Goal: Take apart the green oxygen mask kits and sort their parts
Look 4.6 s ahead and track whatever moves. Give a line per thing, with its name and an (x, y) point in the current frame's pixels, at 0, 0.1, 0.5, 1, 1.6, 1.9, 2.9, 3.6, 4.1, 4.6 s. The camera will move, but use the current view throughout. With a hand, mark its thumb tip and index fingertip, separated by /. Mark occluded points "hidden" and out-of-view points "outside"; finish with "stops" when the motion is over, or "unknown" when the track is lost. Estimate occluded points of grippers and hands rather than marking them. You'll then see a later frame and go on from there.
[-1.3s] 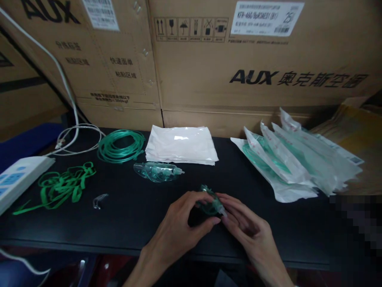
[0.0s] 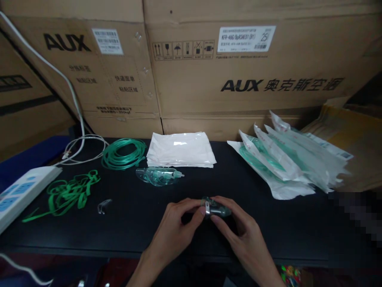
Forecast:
clear green oxygen mask: (216, 209) (217, 212) (221, 223) (226, 218) (223, 223) (225, 224) (219, 224) (219, 223) (214, 222) (214, 225)
metal nose clip: (207, 207) (209, 211) (213, 219) (219, 212) (215, 215) (218, 217) (208, 219) (207, 215) (152, 212) (104, 209)
left hand: (205, 210)/(215, 209) (205, 214)/(216, 210) (210, 224)/(218, 216) (208, 219)/(208, 220) (214, 224)/(218, 229) (215, 226)/(221, 229) (204, 226)/(213, 214) (206, 224)/(213, 210) (148, 215)/(142, 218) (109, 217)/(107, 197)
right hand: (213, 215)/(211, 203) (214, 218)/(212, 205) (216, 223)/(215, 215) (220, 217)/(220, 212) (219, 223)/(212, 215) (221, 222)/(213, 212) (216, 227)/(212, 218) (213, 225)/(209, 220) (212, 225)/(208, 215) (211, 226)/(208, 216)

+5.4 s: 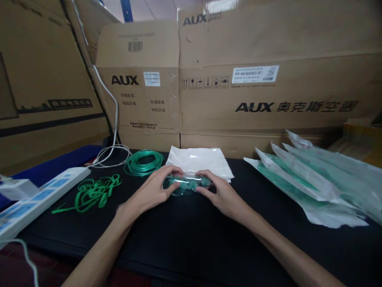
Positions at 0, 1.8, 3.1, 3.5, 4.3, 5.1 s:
white and clear packaging pouch: (337, 163) hidden (220, 145) (225, 152) (206, 143) (199, 161)
coiled green oxygen tubing: hidden hidden (221, 142) (227, 148) (270, 157) (288, 148)
clear green oxygen mask: hidden hidden (206, 136) (215, 141) (250, 153) (263, 146)
green elastic strap: hidden hidden (201, 138) (207, 142) hidden hidden
left hand: (180, 182)/(183, 176) (297, 178)/(277, 162) (218, 160)/(215, 155) (225, 168)/(222, 157) (187, 143)/(188, 142) (205, 169)/(201, 161)

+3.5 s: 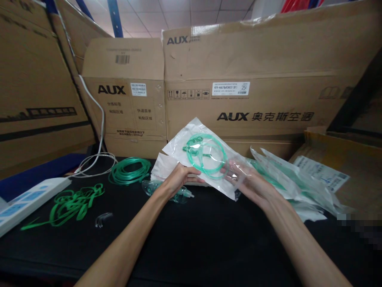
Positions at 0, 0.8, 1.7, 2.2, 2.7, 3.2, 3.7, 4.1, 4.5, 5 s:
white and clear packaging pouch: (203, 158) (188, 149) (185, 167) (184, 168) (185, 168) (183, 165) stops
coiled green oxygen tubing: (207, 154) (244, 161) (257, 152) (255, 153) (257, 164) (248, 249) (235, 252) (238, 250) (233, 249) (225, 246)
clear green oxygen mask: (195, 147) (229, 157) (237, 151) (236, 151) (236, 156) (224, 255) (223, 251) (218, 246) (214, 243) (205, 241)
green elastic strap: (189, 148) hidden hidden hidden hidden (216, 258) (217, 250) (217, 270) (216, 272) (207, 268)
left hand: (204, 173)/(202, 162) (171, 150)/(173, 148) (190, 174)/(187, 166) (193, 173)/(191, 167) (176, 166)/(174, 159) (241, 268)/(241, 240) (233, 265)/(233, 242) (225, 246)/(226, 224) (233, 247)/(229, 256) (219, 245)/(219, 250)
right hand: (228, 162)/(227, 164) (257, 155)/(259, 158) (277, 149)/(277, 156) (274, 149)/(272, 155) (281, 157)/(276, 164) (254, 215)/(252, 228) (247, 258)/(241, 254) (242, 259)/(236, 256) (240, 260)/(231, 241) (230, 250)/(223, 257)

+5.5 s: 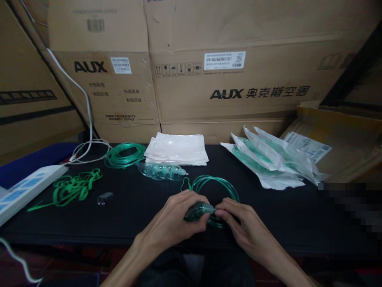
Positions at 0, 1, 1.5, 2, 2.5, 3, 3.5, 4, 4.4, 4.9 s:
coiled green oxygen tubing: (215, 200) (209, 194) (210, 195) (206, 201) (211, 218) (215, 190) (220, 189) (225, 193) (223, 203) (224, 203)
clear green oxygen mask: (199, 211) hidden hidden hidden (143, 203) (162, 199) (160, 201) (157, 202) stops
green elastic strap: (187, 185) hidden hidden hidden (167, 201) (182, 191) (180, 191) (177, 191) stops
right hand: (216, 211)/(215, 223) (211, 215)/(207, 221) (215, 213)/(211, 213) (201, 243)/(201, 220) (229, 248)/(219, 244) (232, 226)/(226, 216) (242, 221)/(235, 213) (253, 229)/(242, 217) (231, 246)/(225, 221) (244, 235)/(233, 221)

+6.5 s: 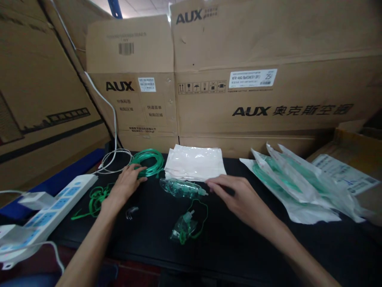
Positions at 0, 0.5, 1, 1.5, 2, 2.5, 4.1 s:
clear green oxygen mask: (183, 227) (194, 227) (231, 239) (239, 225) (236, 220) (240, 215) (238, 217)
green elastic strap: (199, 219) (199, 209) (213, 214) (230, 230) (218, 218) (221, 211) (225, 240)
metal nose clip: hidden hidden (222, 231) (231, 218) (230, 212) (238, 209) (231, 211)
left hand: (146, 177)/(146, 168) (191, 233)/(188, 223) (219, 248)/(221, 223) (232, 236)/(232, 234) (215, 223)/(214, 222) (217, 225)/(224, 224) (226, 235)/(221, 245)
right hand: (209, 187)/(201, 192) (206, 236)/(201, 237) (233, 248)/(231, 232) (245, 228)/(237, 218) (235, 228)/(234, 214) (240, 222)/(235, 212) (243, 224)/(240, 209)

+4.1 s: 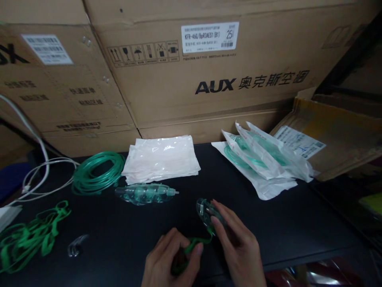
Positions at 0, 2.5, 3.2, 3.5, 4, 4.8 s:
clear green oxygen mask: (208, 214) (222, 220) (221, 233) (217, 237) (213, 241) (203, 255)
metal nose clip: (201, 209) (220, 209) (224, 230) (217, 236) (219, 239) (205, 246)
left hand: (196, 240)/(191, 252) (190, 255)/(192, 235) (212, 252)/(215, 238) (213, 245)/(217, 245) (206, 249)/(209, 239) (194, 243)/(203, 239)
right hand: (213, 220)/(210, 204) (239, 224)/(227, 205) (224, 242)/(219, 222) (219, 250)/(214, 230) (219, 250)/(213, 233) (217, 261)/(201, 239)

